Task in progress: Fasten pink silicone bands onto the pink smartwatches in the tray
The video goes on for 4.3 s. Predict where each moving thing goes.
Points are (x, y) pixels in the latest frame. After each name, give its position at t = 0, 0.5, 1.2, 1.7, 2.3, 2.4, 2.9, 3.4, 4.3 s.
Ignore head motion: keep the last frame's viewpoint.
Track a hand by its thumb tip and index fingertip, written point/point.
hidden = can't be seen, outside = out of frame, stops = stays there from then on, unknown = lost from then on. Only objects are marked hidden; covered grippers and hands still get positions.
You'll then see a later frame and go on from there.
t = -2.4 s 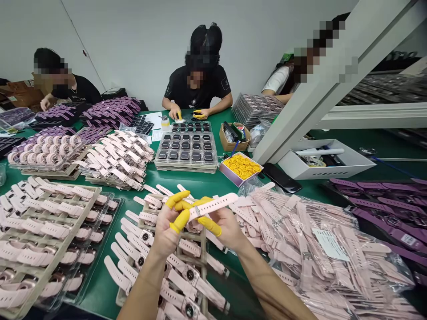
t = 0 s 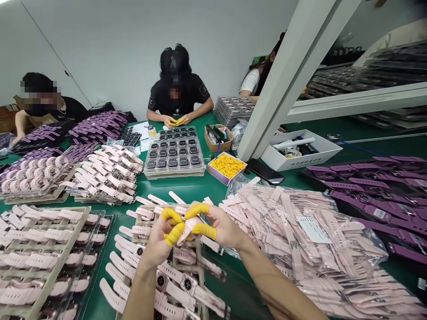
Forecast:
pink smartwatch with band: (189, 227) (189, 227) (187, 228) (167, 238) (157, 254) stops
pink smartwatch with band: (139, 251) (139, 251) (139, 251) (139, 251) (139, 251) (139, 251) (127, 261) (160, 250) (189, 211)
left hand: (182, 226)/(179, 222) (182, 229)/(176, 222) (181, 226)/(172, 219) (168, 236)/(171, 220) (120, 251)/(125, 252) (116, 251)/(122, 255) (91, 280)/(106, 269) unknown
right hand: (194, 230)/(187, 222) (191, 233)/(183, 222) (187, 237)/(179, 224) (169, 245)/(168, 238) (162, 257)/(168, 254) (162, 258)/(168, 254) (151, 279)/(145, 246) (185, 253)/(179, 247) (190, 208)/(185, 202)

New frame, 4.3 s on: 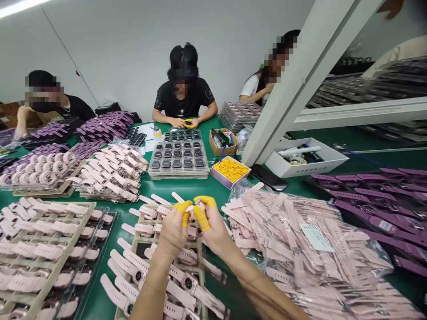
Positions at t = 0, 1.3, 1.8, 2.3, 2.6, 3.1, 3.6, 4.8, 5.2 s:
pink smartwatch with band: (192, 212) (191, 212) (179, 213) (172, 219) (173, 221) (174, 221) (206, 223) (203, 230) (204, 232)
left hand: (183, 215)/(191, 203) (184, 220)/(189, 213) (173, 207)/(178, 199) (151, 202)/(157, 200) (152, 203)/(157, 201) (161, 204)/(166, 201) (204, 234)/(209, 213) (201, 226)/(199, 229) (204, 230)/(195, 233)
right hand: (195, 208)/(189, 202) (186, 210)/(184, 206) (183, 219)/(179, 212) (185, 231)/(182, 221) (187, 235)/(186, 224) (188, 238)/(183, 232) (208, 224)/(206, 224) (201, 238)/(200, 225) (203, 236)/(202, 226)

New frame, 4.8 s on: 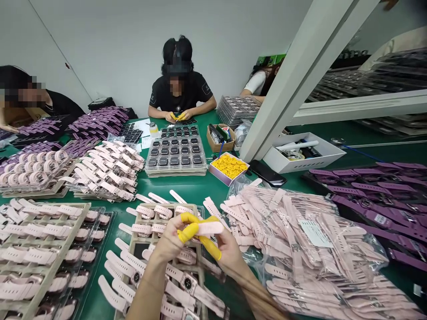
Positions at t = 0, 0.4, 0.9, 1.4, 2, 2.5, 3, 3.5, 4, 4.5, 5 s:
pink smartwatch with band: (202, 229) (203, 232) (206, 232) (207, 231) (205, 234) (207, 235) (210, 235) (208, 235) (207, 235) (212, 233) (213, 232)
left hand: (201, 227)/(198, 230) (204, 231)/(194, 234) (201, 226)/(193, 232) (202, 226)/(204, 236) (205, 228)/(198, 235) (206, 235)/(197, 239) (208, 230)/(203, 237) (203, 228)/(202, 237) (205, 228)/(202, 237) stops

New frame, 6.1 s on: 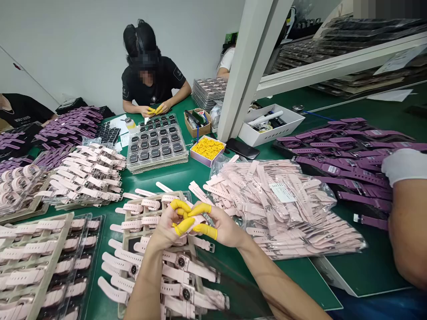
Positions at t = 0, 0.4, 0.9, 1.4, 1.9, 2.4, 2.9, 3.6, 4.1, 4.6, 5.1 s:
pink smartwatch with band: (193, 221) (191, 221) (191, 221) (191, 221) (192, 217) (190, 221) (191, 221) (194, 222) (187, 229) (186, 230) (177, 226)
left hand: (195, 223)/(187, 212) (186, 210)/(184, 210) (192, 215)/(183, 210) (199, 219)/(182, 211) (187, 212)/(179, 208) (189, 212)/(180, 210) (193, 217)/(182, 211) (198, 219)/(182, 213) (190, 215)/(183, 214) (181, 207)/(177, 214) (176, 227)/(171, 214)

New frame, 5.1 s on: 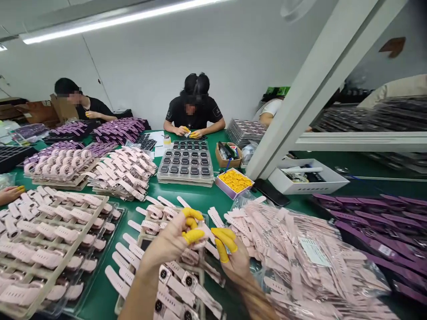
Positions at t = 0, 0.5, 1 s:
pink smartwatch with band: (202, 234) (142, 238) (142, 234)
left hand: (207, 231)/(201, 220) (144, 228)/(146, 229) (139, 228)/(142, 226)
right hand: (217, 239)/(211, 229) (216, 237)/(211, 227) (232, 216)/(227, 210)

